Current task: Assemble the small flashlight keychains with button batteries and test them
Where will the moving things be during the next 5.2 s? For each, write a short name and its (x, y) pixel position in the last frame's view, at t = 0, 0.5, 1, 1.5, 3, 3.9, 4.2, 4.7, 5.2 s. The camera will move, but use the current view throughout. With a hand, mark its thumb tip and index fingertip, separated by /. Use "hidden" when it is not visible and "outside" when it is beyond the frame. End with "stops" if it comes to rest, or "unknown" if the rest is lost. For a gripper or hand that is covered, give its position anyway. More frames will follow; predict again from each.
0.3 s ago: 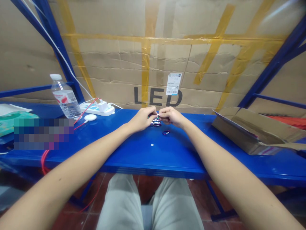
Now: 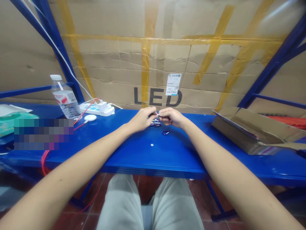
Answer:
purple mini flashlight body: (157, 116) (158, 115) (158, 115) (154, 113) (155, 112) (152, 109) (153, 112) (153, 114) (153, 117)
purple flashlight end cap with keychain: (166, 133) (163, 132) (157, 118) (156, 115) hidden (159, 114) (159, 119) (160, 126) hidden
left hand: (156, 115)/(156, 117) (162, 134)/(165, 134) (157, 118)/(158, 121) (153, 111)/(152, 114) (153, 113)/(156, 112) (152, 110)/(153, 109) (156, 114)/(156, 109) (141, 93)/(153, 104) (138, 94)/(154, 104)
right hand: (159, 116)/(162, 119) (164, 113)/(164, 117) (158, 115)/(159, 117) (153, 110)/(156, 112) (159, 109)/(160, 113) (157, 105)/(156, 113) (153, 113)/(155, 117) (149, 119)/(154, 118) (149, 122)/(150, 125)

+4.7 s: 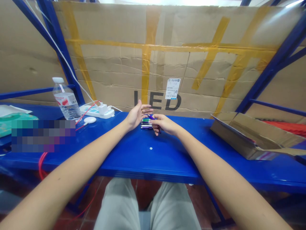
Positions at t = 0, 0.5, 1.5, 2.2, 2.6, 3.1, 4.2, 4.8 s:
purple mini flashlight body: (152, 118) (152, 121) (151, 124) (151, 124) (151, 124) (151, 124) (151, 124) (153, 121)
left hand: (141, 97)/(153, 107) (138, 98)/(154, 108) (140, 100)/(154, 110) (142, 101)/(152, 113) (142, 101)/(152, 113) (142, 102)/(153, 113) (141, 101)/(153, 113) (147, 104)/(151, 112)
right hand: (148, 122)/(153, 121) (148, 126)/(149, 128) (150, 130)/(149, 131) (150, 128)/(146, 129) (150, 128)/(144, 128) (149, 128)/(144, 127) (148, 127)/(145, 128) (153, 126)/(152, 123)

